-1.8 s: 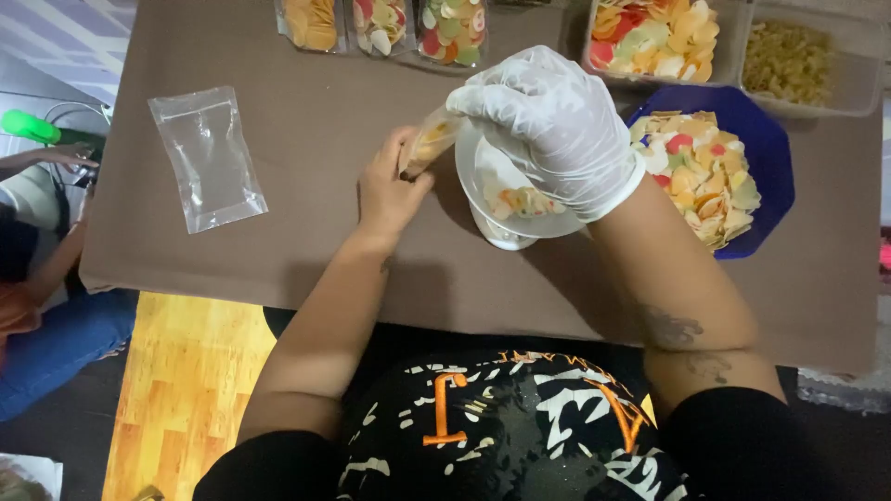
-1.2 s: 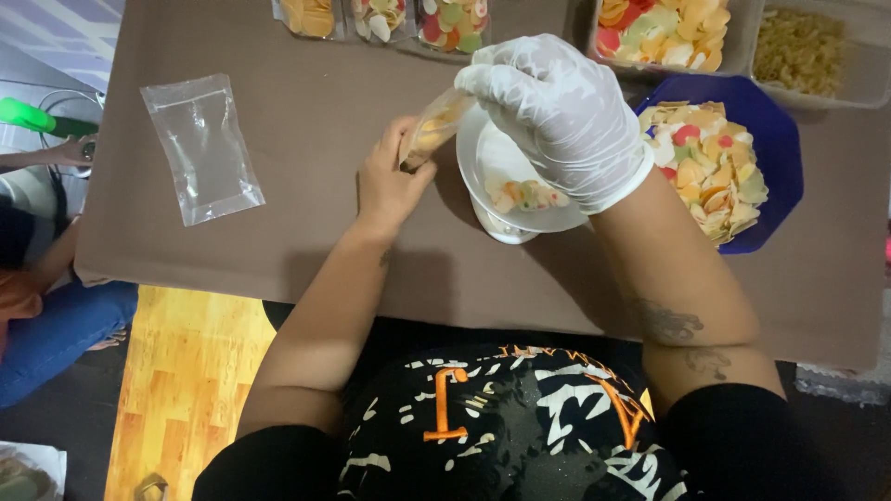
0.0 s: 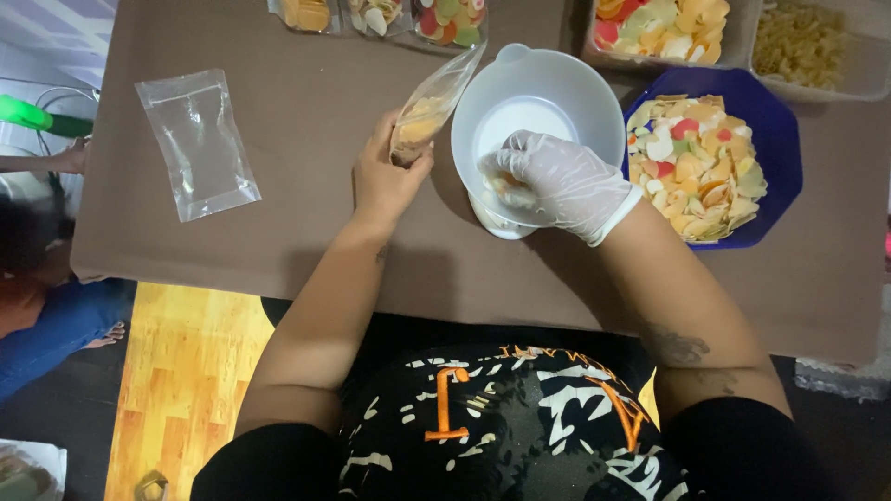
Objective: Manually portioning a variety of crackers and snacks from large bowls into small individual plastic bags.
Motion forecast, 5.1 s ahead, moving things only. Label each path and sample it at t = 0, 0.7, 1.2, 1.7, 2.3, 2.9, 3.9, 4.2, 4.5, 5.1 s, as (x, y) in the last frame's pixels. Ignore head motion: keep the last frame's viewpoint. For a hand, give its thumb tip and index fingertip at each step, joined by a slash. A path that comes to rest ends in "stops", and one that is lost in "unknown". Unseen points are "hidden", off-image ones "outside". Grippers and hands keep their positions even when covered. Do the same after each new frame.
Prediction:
clear plastic pouch with crackers: (433, 106) (434, 107) (434, 107) (438, 122) (433, 121) (435, 122) (412, 96) (416, 98) (417, 99) (432, 106)
left hand: (427, 154)/(414, 117) (427, 152)/(412, 118) (426, 153)/(415, 116) (422, 163)/(415, 123) (415, 163)/(411, 121) (419, 162)/(416, 122) (427, 143)/(397, 121) (428, 144)/(391, 123) (427, 145)/(389, 124) (428, 149)/(416, 117)
right hand: (513, 196)/(513, 183) (523, 194)/(527, 183) (531, 182)/(532, 172) (507, 90)/(512, 87) (489, 80)/(519, 105) (486, 87)/(449, 58) (542, 204)/(549, 174) (542, 199)/(542, 169) (528, 191)/(531, 174) (540, 117)/(517, 100)

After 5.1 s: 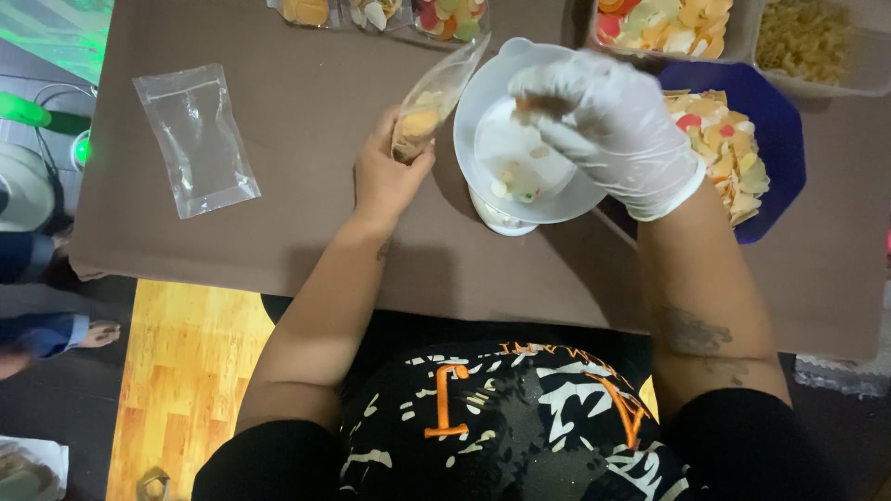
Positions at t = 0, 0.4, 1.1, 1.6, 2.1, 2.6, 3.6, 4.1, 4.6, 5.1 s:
clear plastic pouch with crackers: (433, 102) (430, 120) (432, 120) (429, 119) (428, 113) (432, 112) (432, 120) (338, 75) (355, 73) (355, 76)
left hand: (428, 146)/(417, 113) (429, 158)/(416, 116) (424, 158)/(416, 122) (424, 156)/(411, 118) (420, 156)/(410, 114) (425, 154)/(415, 113) (426, 158)/(415, 117) (387, 116)/(376, 105) (395, 107)/(372, 92) (395, 108)/(369, 93)
right hand: (542, 112)/(519, 96) (499, 69)/(464, 54) (478, 67)/(461, 71) (481, 70)/(463, 69) (484, 73)/(457, 62) (496, 54)/(455, 35) (470, 70)/(466, 67) (546, 127)/(526, 94) (510, 156)/(517, 153) (513, 170)/(516, 168)

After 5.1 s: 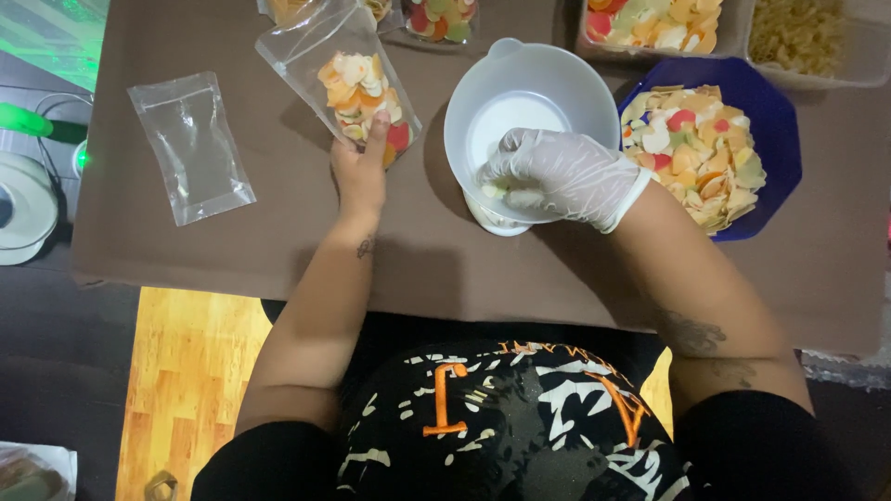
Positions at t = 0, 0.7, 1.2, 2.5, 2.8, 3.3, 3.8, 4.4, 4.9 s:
clear plastic pouch with crackers: (344, 81) (362, 81) (403, 93) (416, 109) (415, 108) (415, 106) (359, 88) (355, 83) (376, 85)
left hand: (384, 112)/(359, 97) (398, 125)/(379, 109) (418, 136)/(392, 117) (418, 150)/(402, 120) (423, 144)/(405, 117) (425, 143)/(403, 120) (389, 125)/(390, 132) (389, 122)/(373, 103) (404, 130)/(394, 120)
right hand: (503, 171)/(506, 169) (498, 190)/(508, 178) (513, 123)/(503, 109) (428, 68)/(426, 97) (477, 55)/(431, 48) (497, 47)/(423, 27) (550, 131)/(534, 109) (524, 191)/(522, 175) (514, 184)/(519, 168)

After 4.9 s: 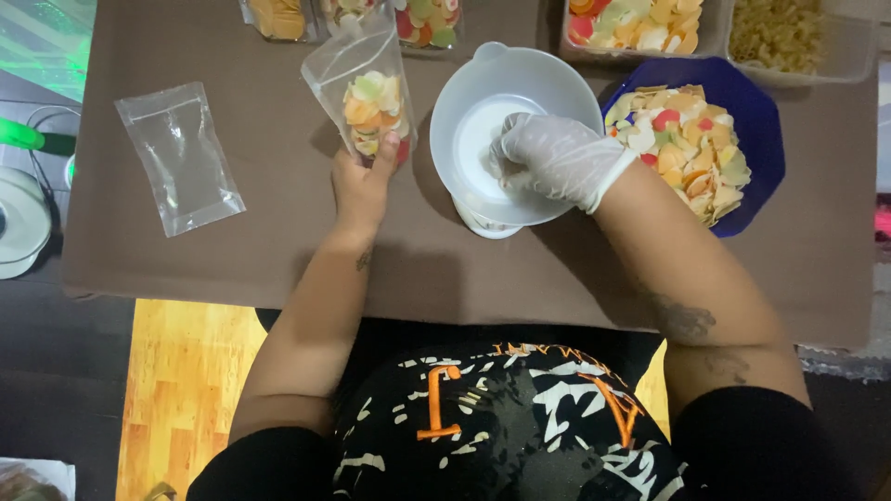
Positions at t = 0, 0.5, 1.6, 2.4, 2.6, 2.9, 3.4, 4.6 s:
clear plastic pouch with crackers: (363, 92) (377, 92) (411, 127) (295, 85) (260, 80) (425, 146) (455, 282) (246, 194)
left hand: (392, 136)/(383, 126) (398, 142)/(379, 120) (413, 157)/(390, 125) (296, 133)/(320, 99) (328, 126)/(320, 101) (433, 202)/(401, 146) (487, 317)/(455, 221) (296, 211)/(293, 178)
right hand: (505, 186)/(509, 171) (512, 186)/(516, 169) (460, 85)/(449, 88) (603, 123)/(620, 17) (684, 125)/(725, 59) (664, 85)/(662, 86) (479, 288)/(474, 257) (755, 182)/(777, 112)

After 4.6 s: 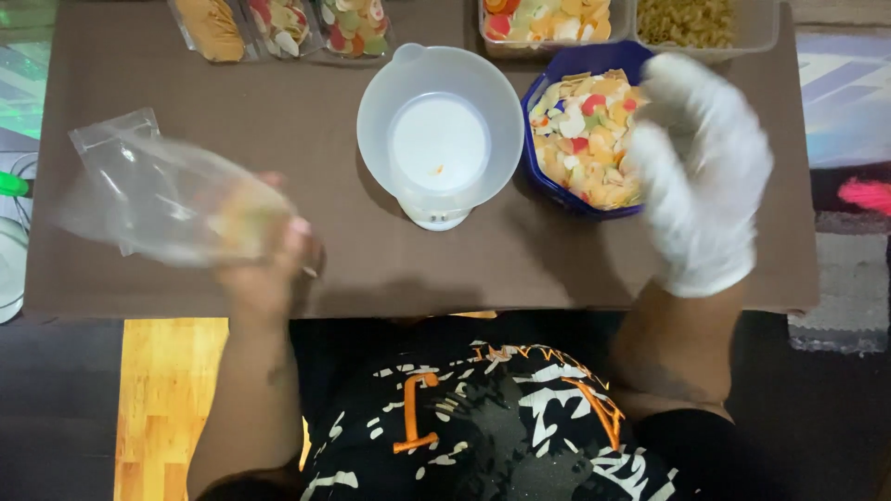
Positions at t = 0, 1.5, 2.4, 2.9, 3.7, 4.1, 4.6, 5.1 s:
clear plastic pouch with crackers: (188, 205) (314, 128) (311, 123) stops
round pale cracker: hidden hidden hidden hidden hidden hidden (441, 179) (420, 169)
left hand: (241, 219)/(234, 187) (357, 156)/(308, 138) (356, 158)/(316, 144) (354, 162)/(317, 144) (349, 157)/(319, 141) (350, 158)/(325, 142) (351, 157)/(318, 145) (351, 155)/(325, 136)
right hand: (623, 142)/(643, 80) (609, 164)/(612, 149) (520, 140)/(502, 122) (497, 127)/(481, 94) (594, 167)/(603, 157) (636, 136)/(626, 135) (454, 175)/(448, 146) (652, 164)/(651, 152)

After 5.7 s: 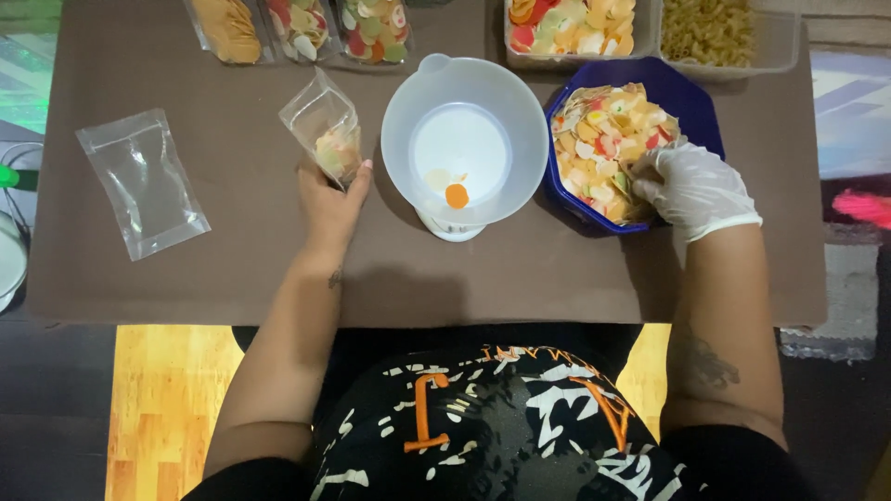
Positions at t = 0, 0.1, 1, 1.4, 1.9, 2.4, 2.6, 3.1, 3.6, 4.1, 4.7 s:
right hand: (639, 183)/(644, 174) (648, 174)/(637, 172) (480, 168)/(477, 165) (549, 135)/(545, 113) (606, 129)/(606, 113) (616, 160)/(619, 116) (616, 154)/(625, 115) (627, 145)/(631, 136) (620, 122)/(609, 119) (588, 114)/(578, 73) (610, 170)/(619, 156)

